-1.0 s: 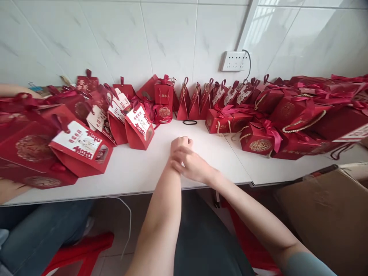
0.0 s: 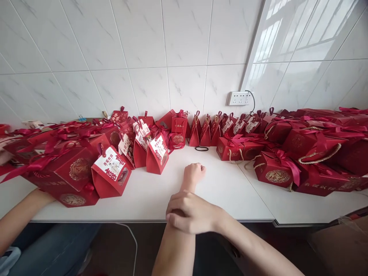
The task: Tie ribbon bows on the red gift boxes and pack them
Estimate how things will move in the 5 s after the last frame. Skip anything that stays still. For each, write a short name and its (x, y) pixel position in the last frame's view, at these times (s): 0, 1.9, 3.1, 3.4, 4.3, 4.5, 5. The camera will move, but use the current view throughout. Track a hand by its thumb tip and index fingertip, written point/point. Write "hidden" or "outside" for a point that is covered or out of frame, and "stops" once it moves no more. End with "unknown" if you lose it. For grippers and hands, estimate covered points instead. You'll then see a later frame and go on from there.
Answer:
left hand: (201, 168)/(201, 173) (225, 171)/(223, 171) (237, 203)/(238, 190) (236, 199)/(239, 191) (231, 189)/(238, 189) (230, 189)/(237, 189) (227, 189)/(236, 191)

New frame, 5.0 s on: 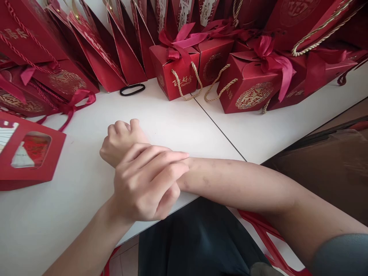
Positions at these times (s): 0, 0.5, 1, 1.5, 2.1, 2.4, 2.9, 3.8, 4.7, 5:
small red gift box with gold rope handles: (176, 71) (176, 71) (161, 67) (128, 93) (118, 110) (99, 103) (87, 112) (95, 127) (112, 125) (106, 128)
red satin ribbon: (178, 44) (178, 44) (168, 44) (122, 67) (104, 92) (86, 89) (79, 105) (77, 109) (92, 99) (85, 98)
left hand: (171, 175)/(188, 170) (163, 170)/(178, 169) (126, 143)/(140, 137) (113, 129)/(103, 112) (69, 112)/(82, 111) (41, 113)/(62, 109) (50, 120)/(18, 96) (19, 117)/(14, 127) (28, 119)/(37, 133) outside/(3, 141)
right hand: (115, 142)/(120, 151) (114, 138)/(120, 139) (149, 65)/(154, 43) (117, 87)/(117, 61) (109, 104)/(120, 70) (96, 121)/(102, 56) (92, 117)/(98, 92) (93, 96)/(114, 104) (115, 79)/(115, 85) (137, 67)/(148, 71)

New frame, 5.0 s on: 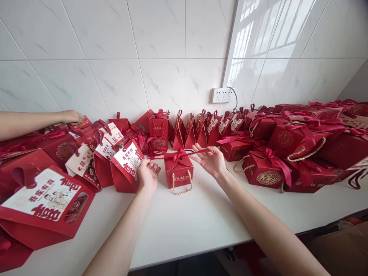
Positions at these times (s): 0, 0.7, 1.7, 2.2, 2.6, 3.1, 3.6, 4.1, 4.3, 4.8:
small red gift box with gold rope handles: (179, 170) (188, 171) (189, 174) (188, 177) (188, 181) stops
red satin ribbon: (179, 155) (187, 156) (185, 158) (185, 161) (185, 164) stops
left hand: (150, 160)/(148, 164) (135, 159)/(134, 165) (176, 163)/(178, 159) (183, 171)/(186, 164) stops
right hand: (207, 149)/(212, 152) (224, 142)/(228, 144) (193, 157)/(192, 160) (190, 163)/(188, 165) (189, 166)/(187, 170) (189, 167)/(188, 169) stops

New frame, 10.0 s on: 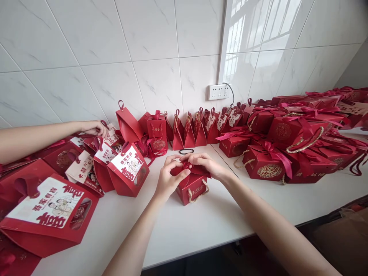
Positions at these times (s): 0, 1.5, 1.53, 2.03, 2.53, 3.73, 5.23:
red satin ribbon: (187, 164) (187, 163) (187, 163) (190, 164) (191, 164) (195, 163) (173, 135)
left hand: (189, 168)/(185, 171) (160, 156)/(164, 160) (159, 156)/(163, 160) (155, 159)/(157, 160) (159, 161)/(163, 158) (162, 157)/(166, 153) (170, 131)/(175, 127)
right hand: (190, 162)/(193, 169) (194, 156)/(196, 163) (195, 155)/(196, 163) (202, 153)/(199, 157) (203, 152)/(196, 150) (195, 134)/(190, 142) (182, 127)/(177, 133)

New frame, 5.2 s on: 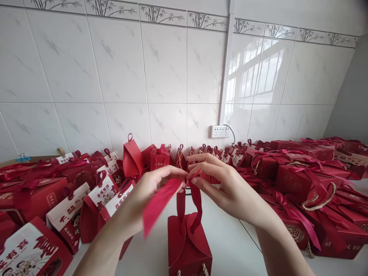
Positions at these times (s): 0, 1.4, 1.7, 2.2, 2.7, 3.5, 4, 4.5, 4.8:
red satin ribbon: (185, 186) (189, 169) (190, 170) (190, 176) (192, 171) (190, 176) (188, 180) (180, 184) (182, 187)
left hand: (182, 181)/(187, 174) (187, 173)/(184, 183) (188, 178)/(186, 185) (186, 179)/(186, 177) (184, 177)/(186, 175) (192, 181)/(190, 182) (184, 176)/(187, 176) (181, 176)/(185, 177) (181, 180)/(186, 183)
right hand: (195, 179)/(190, 185) (194, 175)/(197, 178) (193, 181)/(194, 183) (195, 184)/(195, 187) (198, 179)/(198, 179) (196, 174)/(194, 156) (196, 184)/(196, 189) (187, 199)/(188, 204) (188, 194)/(194, 188)

